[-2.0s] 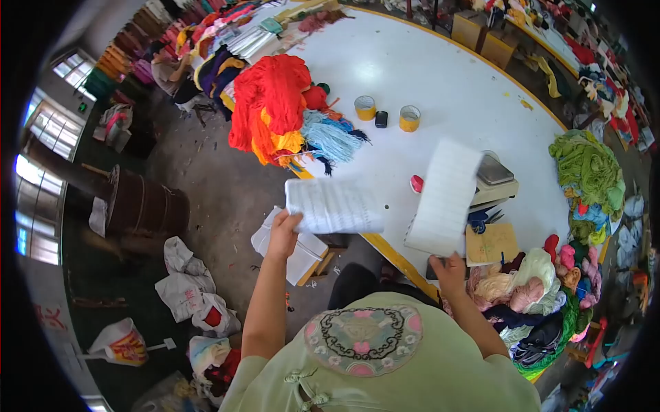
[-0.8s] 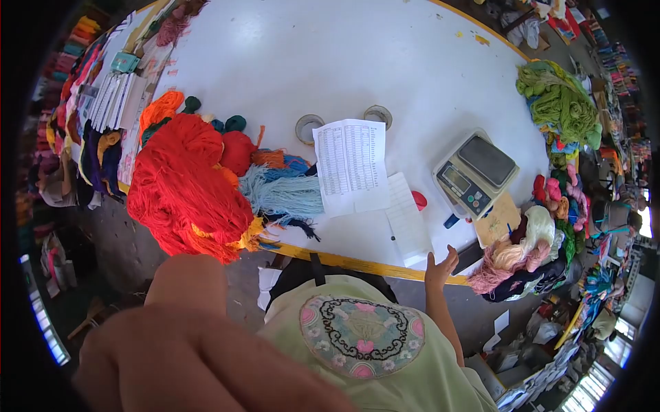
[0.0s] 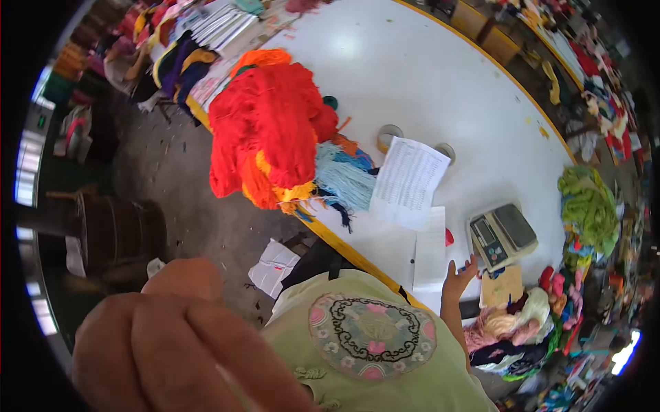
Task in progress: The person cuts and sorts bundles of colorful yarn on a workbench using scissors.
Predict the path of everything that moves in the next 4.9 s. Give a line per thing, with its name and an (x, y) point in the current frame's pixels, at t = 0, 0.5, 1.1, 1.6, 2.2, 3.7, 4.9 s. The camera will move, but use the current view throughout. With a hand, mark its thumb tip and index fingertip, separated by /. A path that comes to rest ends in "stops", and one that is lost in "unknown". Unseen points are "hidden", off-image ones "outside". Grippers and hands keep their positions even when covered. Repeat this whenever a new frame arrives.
large red yarn bundle: (266, 122) (266, 122) (265, 117) (300, 90) (301, 115) (318, 100) (364, 89)
bunch of red, orange and yellow skeins: (270, 187) (270, 187) (270, 187) (270, 187) (270, 187) (270, 187) (274, 153)
right hand: (451, 265)/(471, 256) (318, 154)/(343, 115) (260, 111)/(266, 84) (315, 15)/outside (317, 95)/(322, 61) (273, 102)/(266, 90) (298, 126)/(306, 112)

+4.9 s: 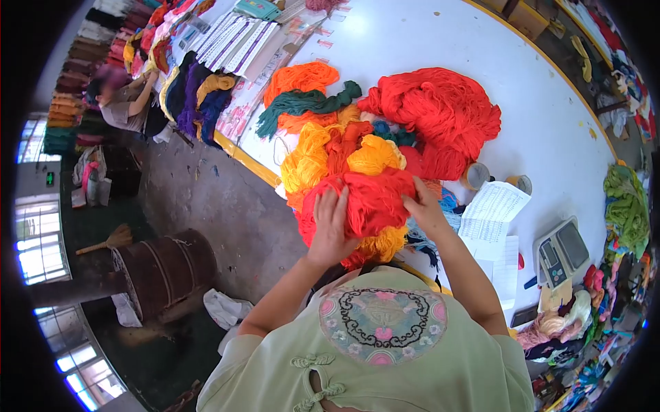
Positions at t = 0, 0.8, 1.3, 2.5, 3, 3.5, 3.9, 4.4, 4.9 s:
bunch of red, orange and yellow skeins: (353, 206) (327, 206) (328, 198) (302, 276) (332, 308) (327, 312) (325, 307) (324, 305) (322, 300)
large yellow yarn skein: (306, 163) (306, 163) (300, 160) (341, 192) (341, 192) (335, 165) (487, 198) (333, 213) (313, 215)
small yellow yarn skein: hidden (345, 166) (345, 166) (345, 166) (345, 166) (345, 166) (345, 166) (345, 166) (376, 182)
left hand: (363, 233)/(347, 191) (297, 177)/(303, 183) (308, 174)/(316, 162) (330, 242)/(353, 250) (326, 294)/(353, 288) (319, 302)/(345, 292) (319, 301)/(345, 291) (317, 296)/(342, 286) (306, 290)/(329, 280)
right hand: (401, 201)/(403, 176) (329, 232)/(308, 221) (336, 206)/(320, 192) (291, 278)/(279, 269) (350, 232)/(337, 212) (344, 168)/(347, 136) (593, 226)/(598, 148) (332, 200)/(328, 173) (314, 204)/(292, 188)

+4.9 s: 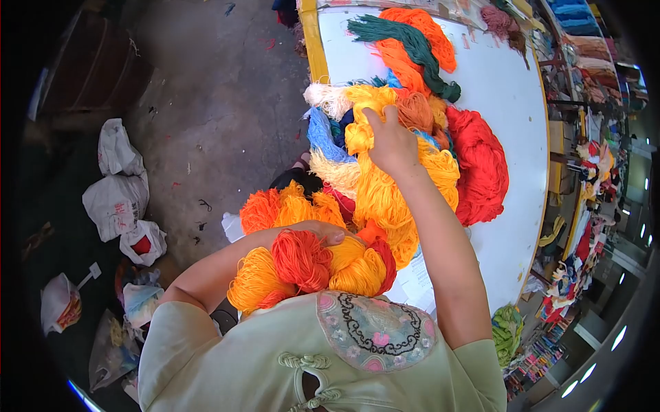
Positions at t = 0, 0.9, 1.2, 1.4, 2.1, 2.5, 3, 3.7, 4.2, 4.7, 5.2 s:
bunch of red, orange and yellow skeins: (309, 257) (316, 252) (335, 234) (351, 208) (342, 192) (330, 214) (326, 189) (385, 136) (387, 139) (391, 157) (354, 148)
large yellow yarn skein: (428, 185) (479, 319) (460, 356) (442, 363) (421, 239) (431, 245) (431, 245) (431, 245) (431, 245) (431, 245) (449, 289)
small yellow yarn skein: (373, 160) (487, 290) (460, 317) (437, 323) (426, 221) (396, 214) (428, 228) stops
left hand: (346, 255)/(365, 253) (384, 254)/(392, 252) (443, 234)/(440, 234) (471, 215)/(462, 219) (468, 196)/(460, 207) (446, 217)/(442, 226) (452, 215)/(444, 224) (456, 117)/(455, 124) (457, 183)/(472, 161) (450, 167)/(469, 152) (461, 164)/(470, 142)
right hand: (375, 150)/(371, 113) (514, 361)/(525, 338) (496, 388)/(508, 371) (489, 392)/(498, 378) (467, 252)/(480, 242) (487, 250)/(488, 220) (425, 264)/(454, 217) (493, 195)/(516, 187) (462, 162)/(464, 160) (466, 207)/(485, 215) (460, 311)/(466, 305)

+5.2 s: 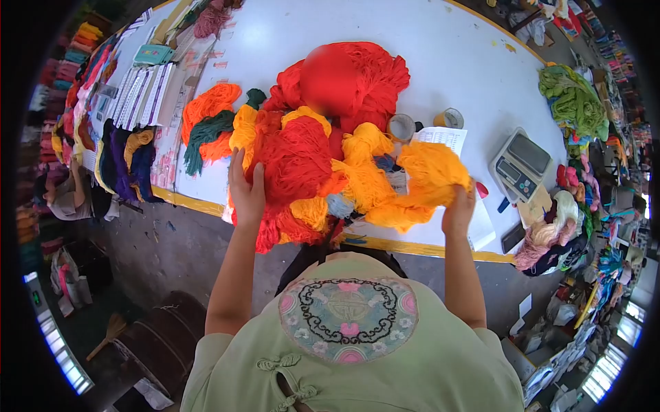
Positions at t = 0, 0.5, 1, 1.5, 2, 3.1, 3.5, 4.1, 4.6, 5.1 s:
large yellow yarn skein: (425, 183) (472, 227) (488, 277) (525, 246) (491, 174) (324, 219) (358, 221) (324, 231) (409, 237) (468, 210)
small yellow yarn skein: (363, 167) (363, 167) (393, 155) (295, 175) (257, 161) stops
left hand: (260, 165)/(245, 149) (362, 200)/(361, 176) (385, 162)/(378, 132) (256, 184)/(246, 174) (376, 229)/(375, 191) (191, 176)/(351, 136) (286, 253)/(289, 139) (201, 163)/(223, 86) (404, 232)/(438, 207) (493, 190)/(495, 187)
right hand: (456, 184)/(457, 171) (517, 231)/(502, 206) (531, 256)/(521, 230) (579, 238)/(570, 200) (614, 264)/(618, 183) (302, 356)/(290, 341) (479, 261)/(525, 226) (394, 266)/(430, 228) (484, 229)/(488, 228) (515, 211)/(517, 205)

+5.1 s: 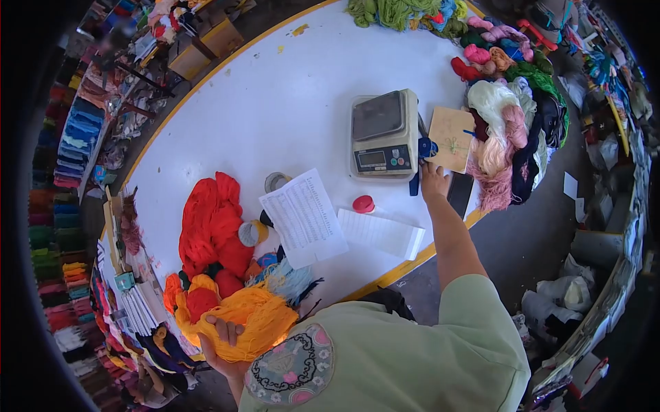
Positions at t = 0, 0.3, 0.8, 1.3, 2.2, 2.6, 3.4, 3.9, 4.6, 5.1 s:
large yellow yarn skein: (245, 321) (257, 310) (262, 317) (266, 335) (179, 379) (178, 380) (176, 390) (185, 372) (153, 336) (167, 375)
red-handled scissors: (425, 139) (434, 147) (451, 162) (310, 359) (214, 389) (209, 388) (209, 392) (262, 406) (209, 367) (206, 373)
left hand: (197, 332)/(210, 319) (206, 318)/(221, 304) (219, 317)/(235, 303) (263, 338)/(259, 292) (144, 367)/(148, 347) (145, 368)/(151, 352) (183, 410)/(172, 370) (196, 381)/(149, 351) (130, 326)/(122, 308) (148, 369)/(166, 376)
right hand: (427, 177)/(426, 166) (442, 166)/(442, 163) (465, 164)/(456, 165) (394, 370)/(374, 369) outside/(199, 376) (220, 405)/(209, 389) (214, 405)/(191, 388) outside/(234, 388) (195, 371)/(199, 363) (202, 390)/(194, 365)

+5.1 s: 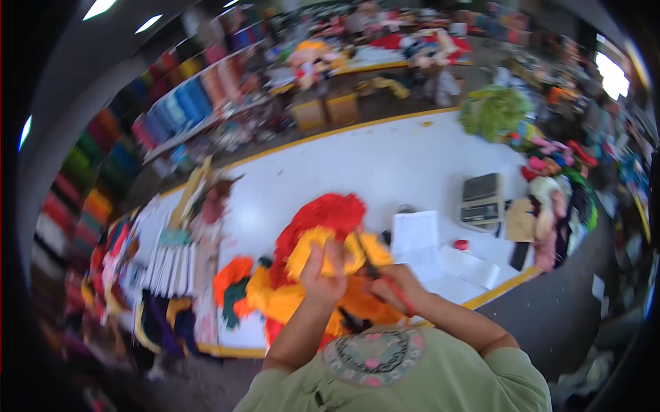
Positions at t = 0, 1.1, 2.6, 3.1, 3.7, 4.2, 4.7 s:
large yellow yarn skein: (335, 254) (333, 261) (354, 273) (367, 262) (389, 243) (349, 261) (340, 268)
red-handled scissors: (375, 274) (377, 285) (399, 286) (403, 262) (554, 242) (434, 284) (405, 282)
left hand: (304, 243)/(329, 258) (311, 235)/(330, 254) (388, 271)/(393, 255) (417, 274)/(399, 220) (336, 244)/(328, 206) (382, 254)/(384, 245) (374, 264)/(377, 255)
right hand: (367, 286)/(359, 267) (376, 293)/(370, 304) (391, 300)/(402, 302) (378, 308)/(400, 229) (534, 249)/(545, 211) (423, 302)/(419, 282) (400, 306)/(395, 289)

